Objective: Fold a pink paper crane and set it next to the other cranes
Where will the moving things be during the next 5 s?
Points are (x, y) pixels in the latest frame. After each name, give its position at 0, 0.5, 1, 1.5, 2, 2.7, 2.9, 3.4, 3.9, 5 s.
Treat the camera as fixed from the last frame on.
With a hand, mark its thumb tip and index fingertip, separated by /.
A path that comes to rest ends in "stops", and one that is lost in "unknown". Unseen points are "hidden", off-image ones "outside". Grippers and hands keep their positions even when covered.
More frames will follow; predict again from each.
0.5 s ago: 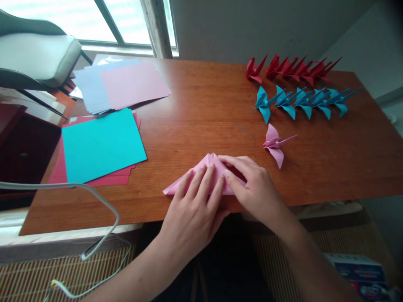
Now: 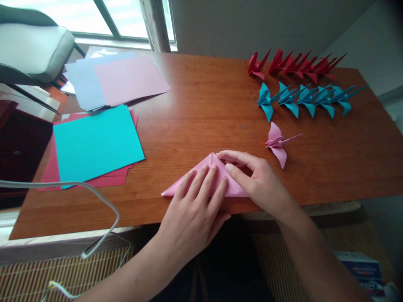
pink origami paper sheet: (211, 178) (212, 178) (211, 179) (212, 179) (219, 181) stops
left hand: (228, 213)/(224, 179) (229, 214)/(225, 179) (229, 214)/(224, 179) (229, 214)/(226, 179) (214, 194)/(212, 165) (200, 169)/(198, 178) (200, 171)/(199, 176) (199, 171)/(200, 175) (199, 171)/(200, 175) (197, 171)/(198, 178)
right hand: (227, 166)/(218, 155) (227, 165)/(218, 154) (225, 164)/(219, 154) (221, 158)/(213, 150) (217, 159)/(214, 161) (223, 159)/(224, 162) stops

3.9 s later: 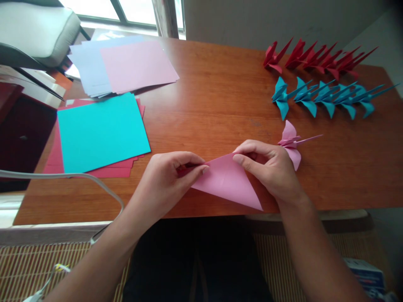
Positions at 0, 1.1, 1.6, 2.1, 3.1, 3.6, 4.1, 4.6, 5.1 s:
pink origami paper sheet: (227, 179) (227, 179) (227, 178) (227, 177) (227, 177) (226, 175) (225, 171) stops
left hand: (208, 168)/(208, 171) (206, 167)/(206, 174) (206, 167)/(206, 173) (206, 167)/(206, 173) (206, 167)/(205, 171) (203, 164)/(205, 170) (199, 157)/(199, 165) stops
right hand: (233, 157)/(233, 160) (233, 156)/(233, 159) (233, 156)/(233, 158) (233, 155)/(232, 157) (233, 157)/(232, 156) (230, 154)/(231, 153) (230, 149)/(228, 154) (229, 149)/(228, 154) (226, 148)/(227, 152)

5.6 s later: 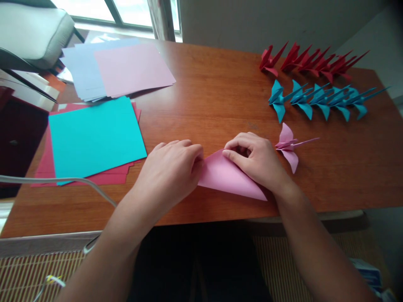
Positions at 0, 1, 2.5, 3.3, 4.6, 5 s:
pink origami paper sheet: (222, 174) (220, 173) (220, 173) (217, 173) (215, 175) (214, 177)
left hand: (198, 161)/(195, 170) (194, 163)/(193, 168) (195, 160)/(196, 162) (240, 210)/(230, 170) (240, 208)/(228, 171) (240, 208)/(227, 174)
right hand: (226, 152)/(225, 156) (227, 152)/(226, 157) (224, 151)/(222, 155) (225, 151)/(222, 154) (222, 151)/(217, 155) (210, 155)/(204, 162)

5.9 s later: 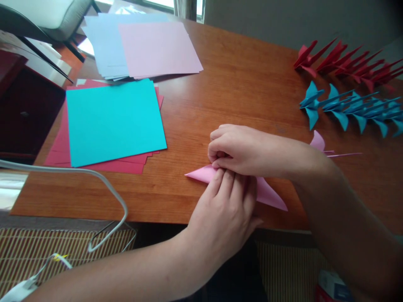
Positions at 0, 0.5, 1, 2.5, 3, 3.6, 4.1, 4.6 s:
pink origami paper sheet: (236, 182) (237, 182) (236, 181) (247, 174) (245, 172) (247, 168) (249, 175) (251, 175)
left hand: (260, 216)/(251, 175) (259, 215)/(251, 175) (260, 215)/(250, 175) (249, 183)/(249, 172) (241, 181)/(247, 174) (242, 187)/(248, 177) (238, 187)/(247, 174) (244, 188)/(247, 176)

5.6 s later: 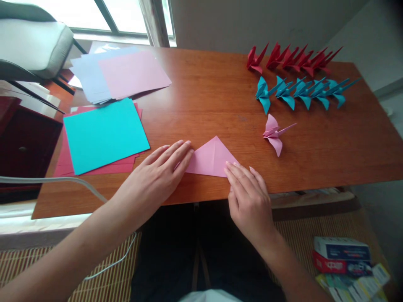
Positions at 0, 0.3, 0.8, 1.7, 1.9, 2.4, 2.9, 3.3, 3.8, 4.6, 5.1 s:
left hand: (172, 171)/(196, 152) (201, 206)/(208, 177) (218, 214)/(216, 176) (193, 199)/(169, 163) (219, 206)/(207, 170) (205, 200)/(191, 164) (202, 199)/(191, 164) unknown
right hand: (234, 188)/(223, 168) (235, 188)/(223, 169) (223, 196)/(218, 174) (235, 201)/(244, 177) (235, 200)/(244, 177) (236, 200)/(242, 179) (242, 166)/(238, 152) (226, 158)/(220, 141) (233, 158)/(234, 131) (236, 153)/(239, 148) (237, 154)/(241, 132)

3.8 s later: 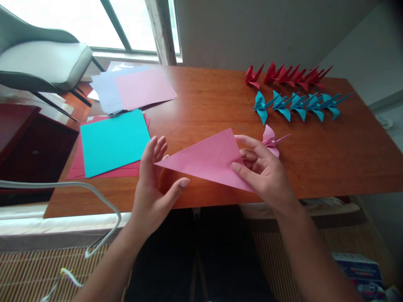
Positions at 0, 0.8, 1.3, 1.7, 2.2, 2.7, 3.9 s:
pink origami paper sheet: (214, 159) (214, 166) (212, 166) (210, 168) (210, 181) (209, 174) (215, 165)
left hand: (188, 179)/(167, 141) (192, 163)/(186, 171) (189, 164)/(189, 142) (200, 187)/(211, 171) (197, 207)/(208, 180) (182, 220)/(199, 175) (231, 205)/(231, 176)
right hand: (231, 165)/(232, 140) (234, 160)/(237, 156) (236, 162)/(240, 141) (222, 202)/(216, 173) (234, 205)/(221, 195) (236, 185)/(229, 181) (229, 157)/(221, 153)

